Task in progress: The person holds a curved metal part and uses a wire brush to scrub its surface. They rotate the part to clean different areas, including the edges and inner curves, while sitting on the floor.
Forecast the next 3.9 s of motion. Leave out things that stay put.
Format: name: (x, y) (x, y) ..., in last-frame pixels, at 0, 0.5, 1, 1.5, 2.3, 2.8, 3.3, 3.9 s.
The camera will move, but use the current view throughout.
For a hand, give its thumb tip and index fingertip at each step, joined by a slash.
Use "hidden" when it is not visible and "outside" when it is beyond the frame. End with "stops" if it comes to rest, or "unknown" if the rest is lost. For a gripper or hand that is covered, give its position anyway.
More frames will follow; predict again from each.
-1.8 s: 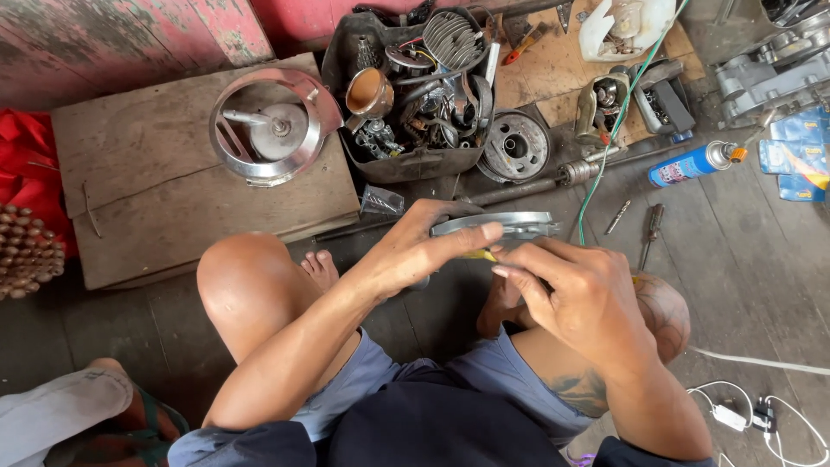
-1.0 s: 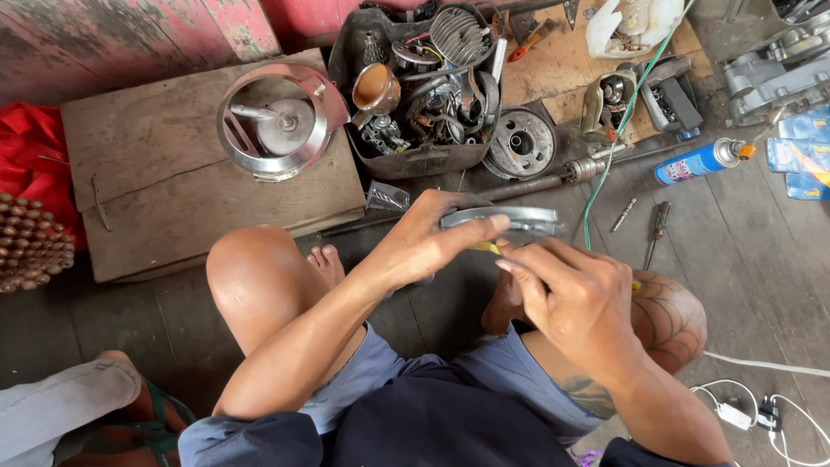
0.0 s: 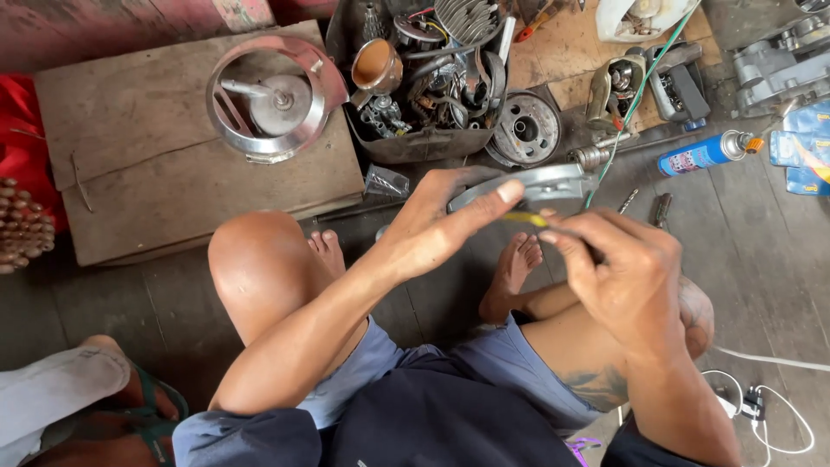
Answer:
curved metal brake shoe: (521, 185) (511, 174) (530, 194) (532, 172) (502, 132) (501, 129) (521, 148) (545, 192)
yellow-handled wire brush: (533, 219) (569, 204) (678, 217) (631, 231) (560, 215) (523, 215) (552, 209) (598, 216)
left hand: (517, 185)/(525, 205) (490, 151)/(450, 189) (461, 136)/(557, 177) (463, 134)/(552, 154) (429, 122)/(537, 121) (452, 146)/(513, 131) (468, 165)/(514, 155) (497, 206)/(570, 190)
right hand: (554, 224)/(549, 229) (582, 213)/(583, 215) (692, 222)/(691, 216) (640, 234)/(655, 224) (568, 220)/(568, 214) (533, 224)/(537, 221) (562, 219)/(564, 223) (604, 222)/(608, 231)

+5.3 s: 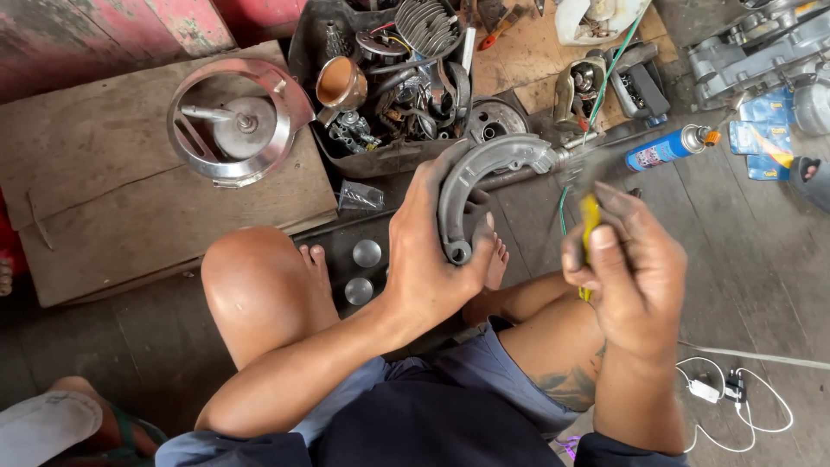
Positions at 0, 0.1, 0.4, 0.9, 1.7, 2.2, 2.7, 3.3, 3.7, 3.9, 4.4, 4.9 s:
curved metal brake shoe: (475, 166) (473, 168) (488, 187) (484, 184) (486, 196) (489, 208) (489, 216) (493, 210) (495, 211) (495, 207) (495, 204) (494, 210)
yellow-handled wire brush: (590, 214) (568, 211) (562, 206) (521, 245) (511, 268) (509, 273) (530, 252) (553, 240) (541, 245) (563, 223) (552, 227) (543, 231)
left hand: (480, 223)/(463, 146) (475, 220)/(461, 147) (484, 234)/(474, 169) (480, 231)/(466, 170) (482, 256)/(478, 174) (485, 262)/(488, 178) (476, 253)/(494, 188) (460, 255)/(480, 197) (471, 255)/(480, 198) (468, 255)/(475, 206) (471, 250)/(478, 199) (478, 250)/(485, 196)
right hand: (599, 234)/(594, 192) (579, 233)/(577, 191) (573, 228)/(566, 194) (534, 263)/(525, 234) (534, 280)/(522, 271) (530, 289)/(522, 279) (548, 271)/(542, 253) (566, 262)/(565, 237) (555, 267)/(551, 241) (570, 244)/(569, 217) (560, 251)/(557, 226) (554, 254)/(551, 222)

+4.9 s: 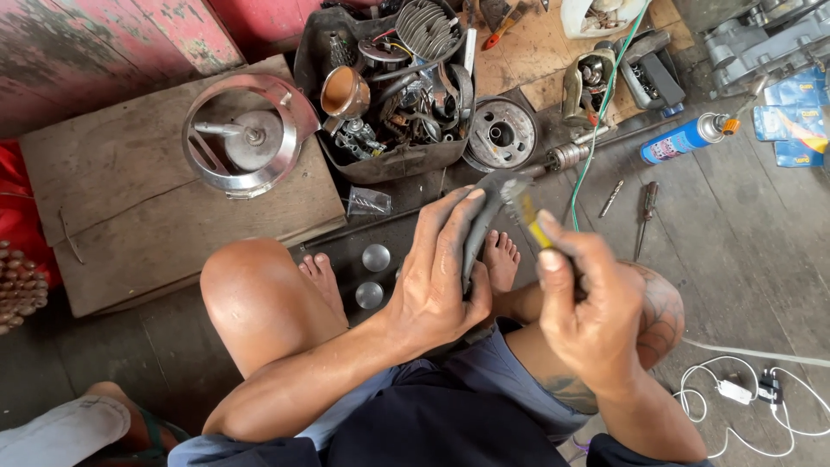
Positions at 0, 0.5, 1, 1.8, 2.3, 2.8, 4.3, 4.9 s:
curved metal brake shoe: (482, 214) (483, 211) (480, 205) (466, 201) (444, 204) (442, 232) (432, 206) (427, 206)
yellow-handled wire brush: (537, 232) (526, 248) (503, 267) (544, 212) (610, 202) (592, 204) (540, 223) (529, 215)
left hand: (469, 254)/(472, 200) (469, 253)/(472, 195) (469, 246)/(469, 184) (443, 241)/(458, 183) (429, 267)/(420, 189) (428, 290)/(423, 210) (412, 260)/(418, 193) (410, 261)/(414, 189)
right hand: (548, 255)/(545, 223) (541, 271)/(536, 243) (518, 288)/(509, 266) (567, 227)/(549, 213) (619, 221)/(616, 199) (602, 226)/(597, 199) (554, 244)/(550, 217) (540, 237)/(534, 214)

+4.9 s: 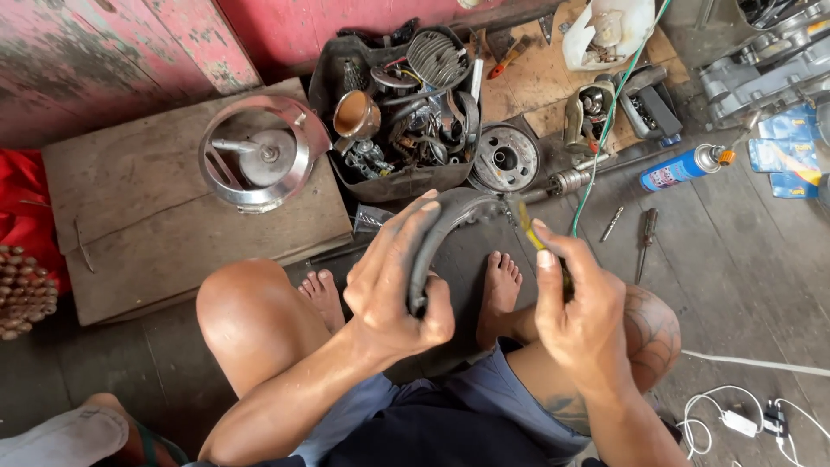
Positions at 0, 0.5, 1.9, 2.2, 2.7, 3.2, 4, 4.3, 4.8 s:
curved metal brake shoe: (438, 226) (442, 225) (467, 237) (472, 245) (460, 251) (445, 249) (460, 251) (464, 248) (458, 243)
yellow-handled wire brush: (534, 237) (526, 237) (566, 243) (526, 258) (511, 272) (498, 275) (513, 261) (515, 266) (508, 267)
left hand: (421, 278)/(428, 209) (419, 267)/(438, 211) (465, 249)/(502, 237) (481, 272)/(490, 281) (475, 283)/(483, 286) (467, 278)/(478, 256) (477, 281)/(477, 256) (479, 276)/(477, 258) (470, 269)/(471, 242)
right hand: (545, 258)/(539, 236) (541, 256)/(528, 240) (572, 270)/(581, 219) (532, 280)/(529, 242) (518, 294)/(515, 258) (506, 295)/(500, 263) (524, 284)/(510, 247) (525, 287)/(509, 257) (520, 290)/(505, 251)

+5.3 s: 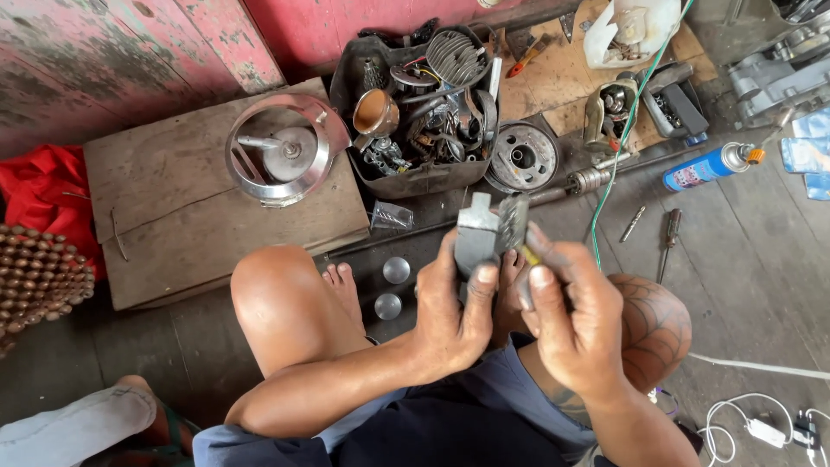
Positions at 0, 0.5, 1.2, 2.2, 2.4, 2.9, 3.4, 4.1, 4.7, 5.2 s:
curved metal brake shoe: (476, 241) (475, 240) (486, 241) (485, 229) (505, 241) (508, 264) (509, 280) (504, 280) (486, 267) (515, 276)
yellow-handled wire brush: (529, 256) (527, 257) (537, 254) (546, 264) (562, 246) (560, 266) (569, 283) (561, 281) (551, 272) (571, 286)
left hand: (488, 269)/(491, 246) (484, 268)/(490, 249) (496, 267)/(498, 258) (486, 248)/(500, 275) (513, 266)/(521, 263) (520, 283)/(512, 231) (519, 300)/(513, 249) (510, 299)/(506, 253) (493, 288)/(487, 237) (520, 293)/(515, 242)
right hand: (539, 277)/(524, 241) (536, 277)/(526, 247) (548, 274)/(536, 240) (552, 285)/(550, 249) (566, 268)/(568, 231) (578, 281)/(568, 267) (587, 293)/(578, 290) (586, 302)/(573, 284) (581, 291)/(562, 277) (590, 298)/(574, 289)

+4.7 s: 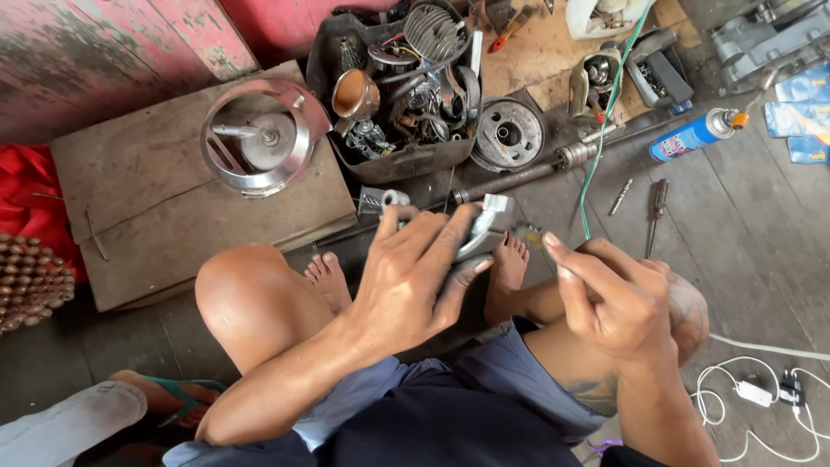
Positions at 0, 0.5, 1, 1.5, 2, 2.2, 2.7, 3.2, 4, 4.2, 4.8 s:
curved metal brake shoe: (473, 237) (503, 244) (504, 247) (498, 252) (494, 249) (494, 254) (491, 254) (502, 262) (498, 254) stops
yellow-handled wire brush: (541, 240) (561, 253) (564, 255) (562, 254) (551, 258) (547, 261) (550, 258) (558, 265) (555, 260) stops
left hand: (482, 258)/(472, 206) (510, 262)/(502, 209) (500, 263)/(502, 211) (497, 264)/(496, 215) (494, 268)/(490, 211) (494, 267)/(494, 215) (484, 268)/(488, 219) (483, 273)/(497, 222) (500, 271)/(495, 213) (484, 266)/(491, 213) (490, 266)/(492, 212)
right hand: (571, 257)/(552, 245) (581, 264)/(564, 256) (587, 267)/(568, 259) (589, 264)/(566, 255) (579, 262)/(557, 258) (569, 269)/(551, 262) (567, 270)/(555, 264) (573, 278)/(562, 268) (572, 272)/(559, 263) (575, 268)/(560, 262) (573, 262)/(559, 257)

